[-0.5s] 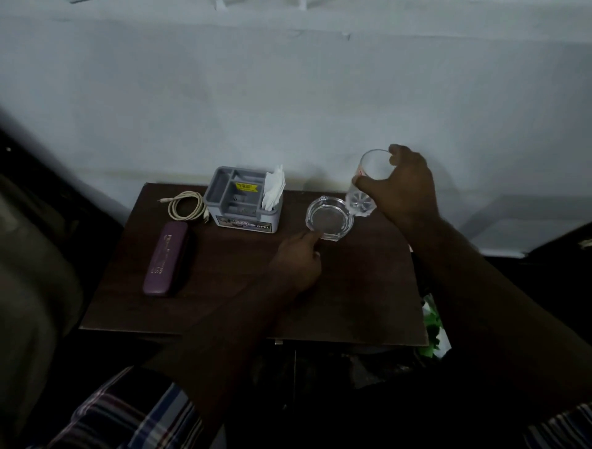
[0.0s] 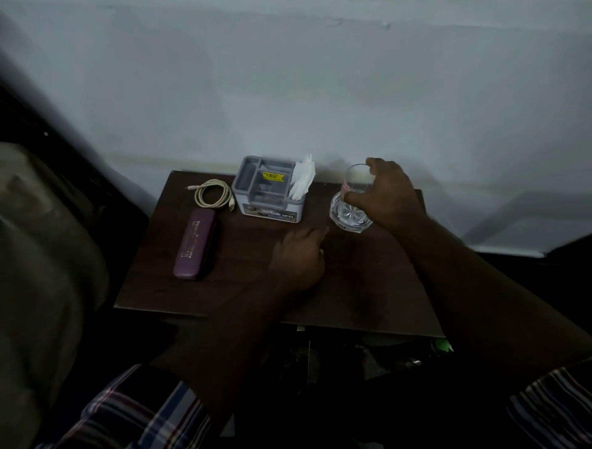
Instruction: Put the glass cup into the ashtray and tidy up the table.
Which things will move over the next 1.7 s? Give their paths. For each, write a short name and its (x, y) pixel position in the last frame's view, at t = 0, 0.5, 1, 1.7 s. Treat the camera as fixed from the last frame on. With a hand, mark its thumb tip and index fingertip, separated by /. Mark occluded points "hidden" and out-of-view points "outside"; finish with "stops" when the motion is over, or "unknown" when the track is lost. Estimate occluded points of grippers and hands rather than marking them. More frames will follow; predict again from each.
purple glasses case: (195, 243) (195, 243) (203, 251) (265, 281)
left hand: (319, 252)/(325, 226) (294, 262)/(288, 227) (233, 288)/(232, 272) (287, 295)/(288, 282)
right hand: (341, 195)/(369, 160) (351, 203)/(393, 161) (301, 306)/(316, 262) (320, 345)/(328, 296)

